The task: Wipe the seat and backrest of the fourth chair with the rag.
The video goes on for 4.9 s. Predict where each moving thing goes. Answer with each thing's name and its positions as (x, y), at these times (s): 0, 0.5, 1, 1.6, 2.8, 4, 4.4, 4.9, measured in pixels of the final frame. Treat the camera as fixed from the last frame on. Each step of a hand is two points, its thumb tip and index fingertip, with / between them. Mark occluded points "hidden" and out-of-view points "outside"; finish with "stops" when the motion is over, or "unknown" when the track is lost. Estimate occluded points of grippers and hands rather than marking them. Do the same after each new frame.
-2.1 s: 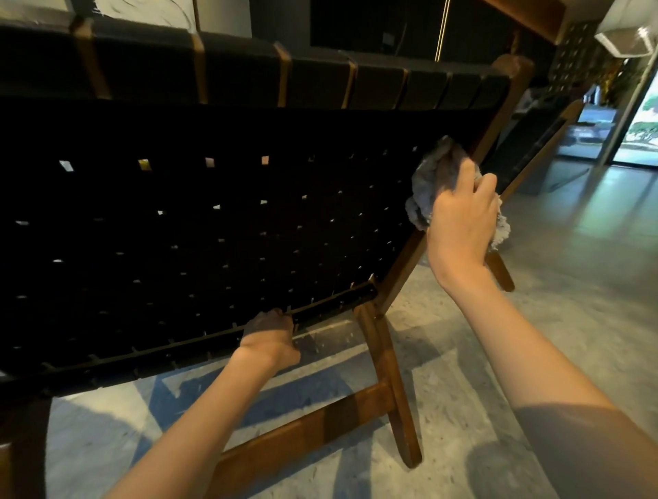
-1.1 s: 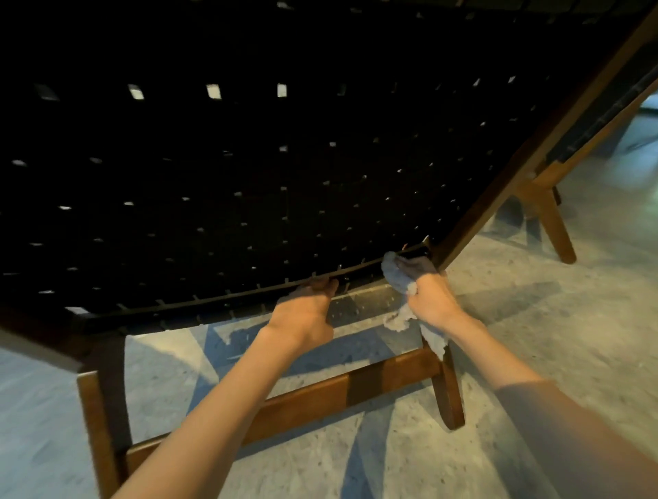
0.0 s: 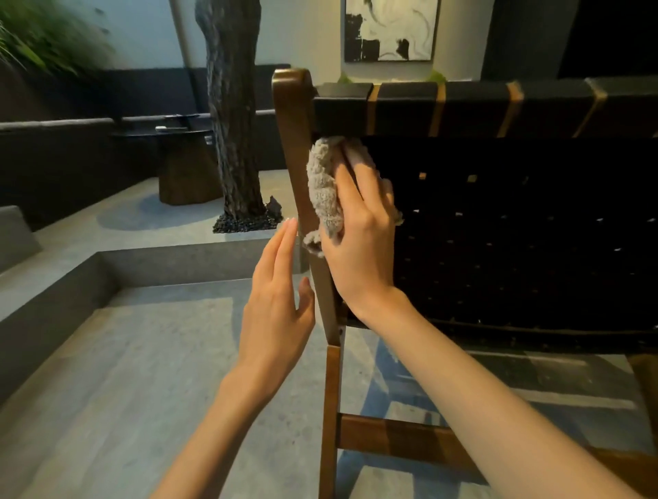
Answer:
gray cleaning rag: (334, 190) (364, 299) (379, 321) (527, 353) outside outside outside outside
left hand: (306, 276)/(293, 217) (308, 314)/(306, 259) (319, 356)/(319, 301) (427, 361)/(440, 322) outside/(652, 349) outside outside outside
right hand: (332, 209)/(340, 162) (359, 331)/(349, 310) (370, 342)/(355, 318) (527, 365)/(499, 325) outside outside outside outside

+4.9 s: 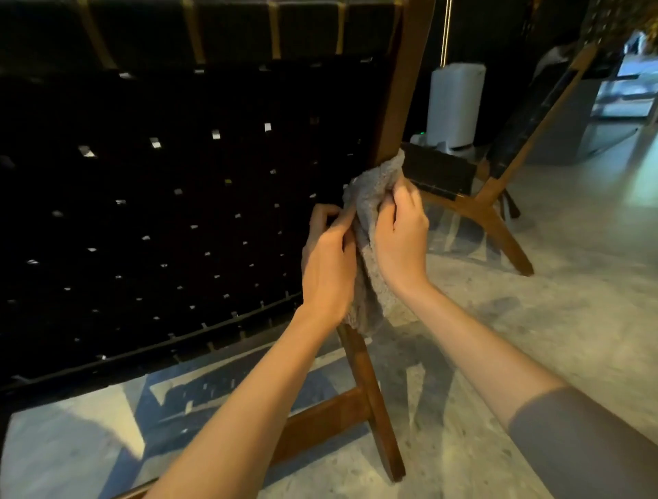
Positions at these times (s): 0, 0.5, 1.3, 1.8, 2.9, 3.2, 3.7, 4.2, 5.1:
gray cleaning rag: (368, 226) (357, 338) (342, 339) (352, 381) (321, 424) (315, 424) (317, 426) (237, 463) (204, 478)
left hand: (347, 224)/(355, 205) (348, 319)/(350, 320) (329, 325)/(327, 315) (347, 374)/(345, 355) (293, 399)/(305, 390) (303, 415)/(310, 399) (322, 435)/(314, 389) (233, 490)/(226, 437) (200, 492)/(194, 444)
right hand: (391, 197)/(386, 178) (363, 306)/(357, 288) (334, 314)/(344, 314) (356, 372)/(369, 368) (348, 416)/(351, 373) (359, 421)/(340, 388) (331, 435)/(328, 383) (247, 481)/(243, 420) (218, 492)/(214, 434)

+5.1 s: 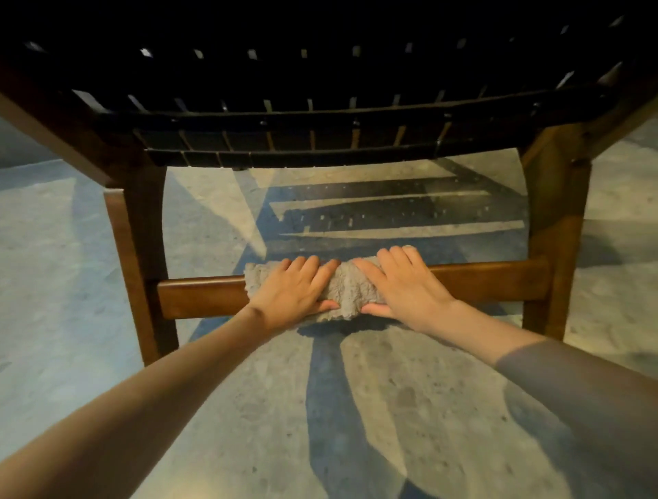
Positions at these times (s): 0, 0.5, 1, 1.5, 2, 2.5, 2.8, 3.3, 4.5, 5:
gray cleaning rag: (344, 288) (461, 284) (310, 289) (164, 264) (121, 201) (127, 195) (137, 239) (140, 287) (157, 346) (145, 356)
left hand: (341, 298)/(333, 255) (462, 289)/(461, 244) (307, 303)/(303, 259) (122, 262)/(106, 248) (78, 199)/(80, 187) (102, 191)/(120, 165) (120, 224)/(132, 213) (128, 301)/(125, 271) (137, 343)/(150, 327) (131, 347)/(125, 342)
right hand: (358, 305)/(358, 252) (476, 297)/(475, 249) (321, 301)/(320, 256) (192, 246)/(191, 222) (157, 187)/(167, 180) (135, 195)/(131, 193) (144, 236)/(150, 219) (150, 292)/(148, 275) (156, 355)/(167, 331) (144, 357)/(157, 356)

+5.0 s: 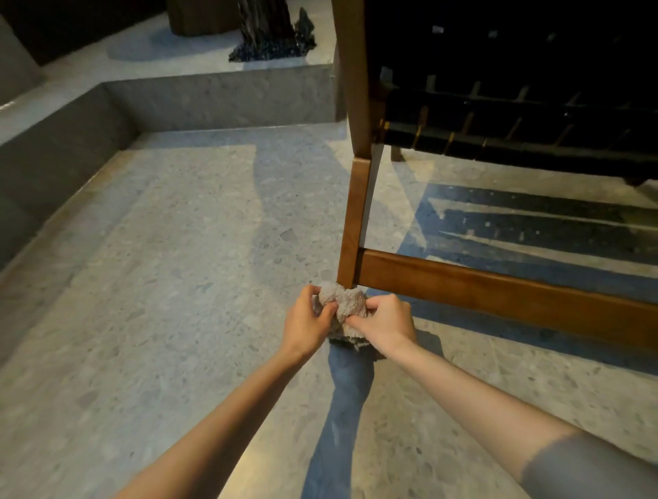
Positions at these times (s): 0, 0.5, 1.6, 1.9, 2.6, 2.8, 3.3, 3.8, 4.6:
gray cleaning rag: (344, 311) (369, 112) outside outside (596, 83) (648, 104) hidden hidden hidden
left hand: (336, 299)/(330, 294) (359, 110)/(336, 96) outside (349, 7)/outside (582, 56)/(557, 28) (630, 74)/(588, 56) unknown
right hand: (345, 312)/(351, 313) (384, 129)/(402, 98) outside (391, 11)/outside (598, 88)/(638, 65) (638, 110)/outside unknown

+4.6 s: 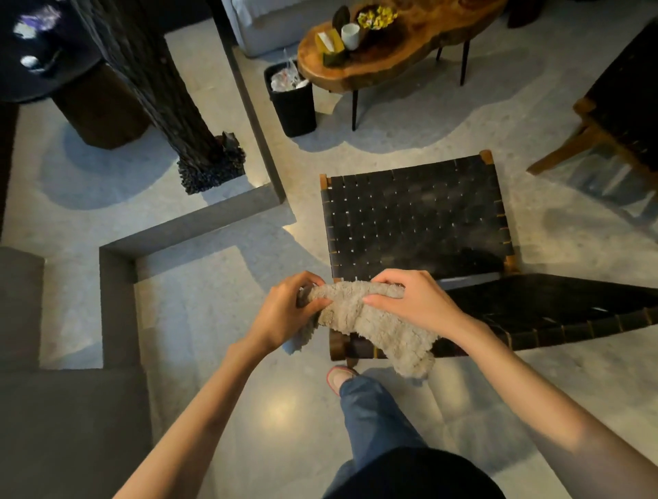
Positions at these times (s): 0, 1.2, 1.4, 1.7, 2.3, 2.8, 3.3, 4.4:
gray cleaning rag: (365, 319) (311, 219) (313, 241) (351, 263) (384, 319) (385, 313) (379, 327) (376, 308)
left hand: (329, 297)/(324, 284) (323, 195)/(327, 205) (330, 226)/(330, 228) (362, 256)/(366, 250) (391, 326)/(412, 317) (389, 315)/(401, 313) (377, 328)/(396, 330) (377, 311)/(392, 312)
right hand: (361, 298)/(363, 289) (307, 233)/(323, 231) (291, 266)/(308, 249) (331, 327)/(354, 320) (371, 341)/(385, 349) (352, 337)/(348, 337) (333, 349)/(345, 345) (330, 340)/(330, 363)

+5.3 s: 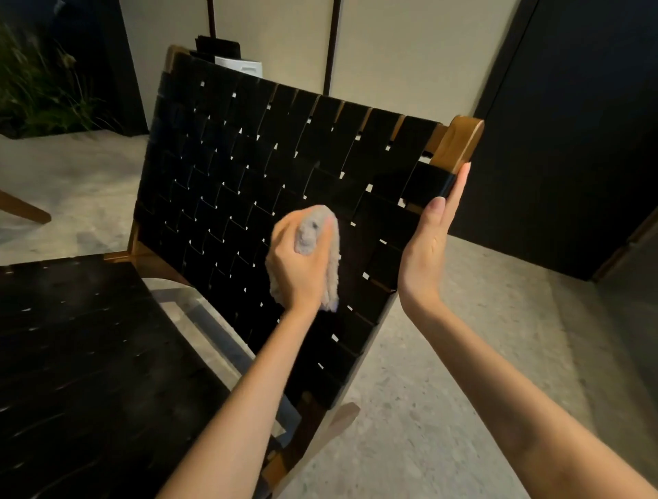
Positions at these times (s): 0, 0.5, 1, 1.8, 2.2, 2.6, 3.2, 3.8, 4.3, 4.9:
gray cleaning rag: (316, 252) (285, 309) (308, 364) (337, 382) (415, 345) (465, 260) (444, 213) (416, 194) (371, 290) (301, 433)
left hand: (324, 226)/(308, 213) (290, 293)/(273, 279) (286, 343)/(291, 339) (336, 347)/(305, 327) (408, 297)/(386, 270) (488, 233)/(460, 196) (443, 157)/(443, 149) (414, 155)/(414, 141) (363, 260)/(364, 250) (295, 404)/(299, 401)
right hand: (432, 199)/(457, 171) (424, 227)/(448, 200) (402, 244)/(433, 219) (376, 317)/(416, 276) (435, 314)/(426, 316) (520, 223)/(511, 213) (526, 175)/(527, 169) (466, 131)/(482, 112) (390, 250)/(446, 218) (302, 404)/(362, 361)

